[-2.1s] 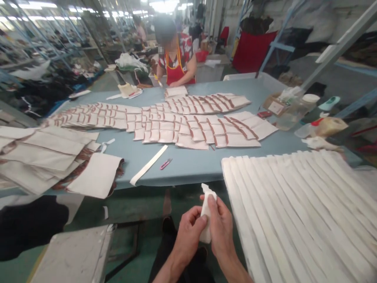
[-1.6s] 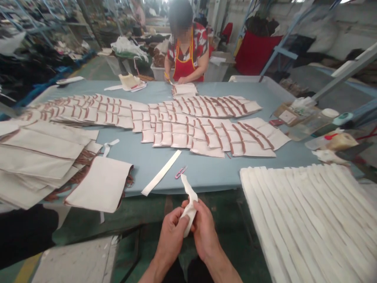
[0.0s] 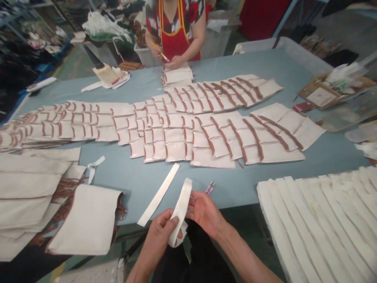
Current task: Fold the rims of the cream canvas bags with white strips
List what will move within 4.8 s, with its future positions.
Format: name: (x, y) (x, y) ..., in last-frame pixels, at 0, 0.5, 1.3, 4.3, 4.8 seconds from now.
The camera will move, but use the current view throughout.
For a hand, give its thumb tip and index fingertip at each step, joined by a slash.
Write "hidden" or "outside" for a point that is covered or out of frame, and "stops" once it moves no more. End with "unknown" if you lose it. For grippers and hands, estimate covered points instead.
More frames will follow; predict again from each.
bunch of white strips: (180, 211) (180, 200) (179, 195) stops
left hand: (181, 215)/(179, 226) (175, 207)/(176, 214) (171, 212)/(173, 212) unknown
right hand: (191, 192)/(181, 198) (184, 184)/(183, 183) (192, 179)/(194, 177) unknown

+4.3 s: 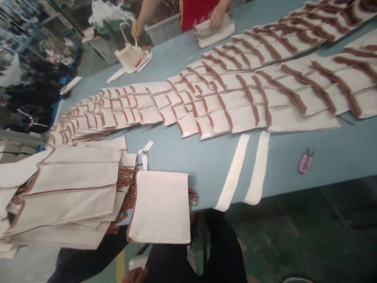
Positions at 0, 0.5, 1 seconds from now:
cream canvas bag with brown trim: (161, 207) (158, 212) (155, 218)

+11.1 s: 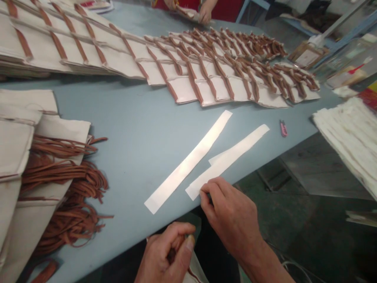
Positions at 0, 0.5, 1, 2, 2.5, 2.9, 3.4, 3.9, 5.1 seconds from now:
cream canvas bag with brown trim: (194, 271) (191, 278) outside (211, 260) (233, 246) (229, 239) (225, 216) (227, 221) hidden
single white strip: hidden (224, 161) (229, 159) (243, 153) (246, 149) (249, 136) (270, 120) outside hidden
left hand: (188, 235)/(195, 238) (185, 238)/(192, 242) (195, 231)/(194, 207) (204, 207)/(197, 181) (229, 185)/(217, 160) (227, 183)/(215, 160) (217, 180)/(212, 160) (219, 177)/(213, 156) unknown
right hand: (208, 188)/(205, 198) (200, 187)/(198, 195) (209, 184)/(207, 192) (266, 149)/(254, 154) (263, 138)/(255, 144) (290, 115)/(276, 115) (323, 91)/(308, 95) outside unknown

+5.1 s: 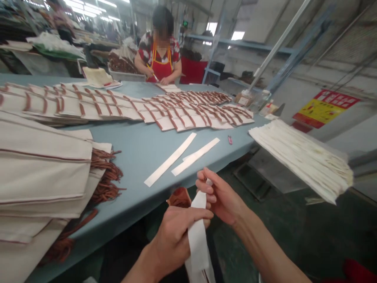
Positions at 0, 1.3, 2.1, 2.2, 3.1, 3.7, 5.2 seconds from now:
cream canvas bag with brown trim: (191, 240) (184, 263) (168, 258) (172, 255) (170, 262) (169, 266) (177, 237)
single white strip: (198, 232) (175, 244) (168, 235) (171, 220) (183, 220) (183, 227) (188, 232)
left hand: (200, 219)/(214, 220) (192, 230)/(188, 242) (186, 225)/(175, 250) (187, 224)/(177, 251) unknown
right hand: (202, 167)/(200, 178) (182, 231)/(171, 233) (170, 228)/(166, 238) (172, 220)/(170, 234) (180, 208)/(183, 225) (183, 218)/(183, 232) (192, 223)/(194, 237)

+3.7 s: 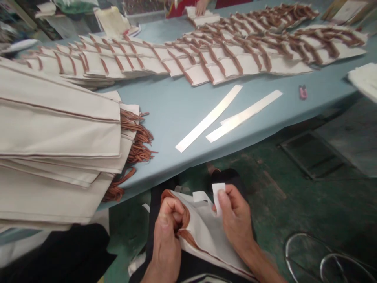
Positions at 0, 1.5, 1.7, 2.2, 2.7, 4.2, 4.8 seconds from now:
cream canvas bag with brown trim: (203, 232) (218, 219) (214, 216) (215, 210) (211, 202) (200, 222) (203, 241)
single white strip: (219, 197) (236, 217) (229, 209) (228, 202) (227, 196) (212, 234) (207, 260)
left hand: (161, 214)/(180, 219) (216, 192)/(198, 214) (217, 194)/(197, 213) (219, 192)/(196, 212) (217, 189)/(198, 205) (202, 209)/(200, 220) (199, 228)/(190, 246)
right hand: (218, 189)/(218, 201) (243, 209)/(246, 226) (236, 202)/(238, 221) (232, 197)/(236, 213) (229, 190)/(229, 203) (217, 205)/(217, 213) (206, 224)/(198, 222)

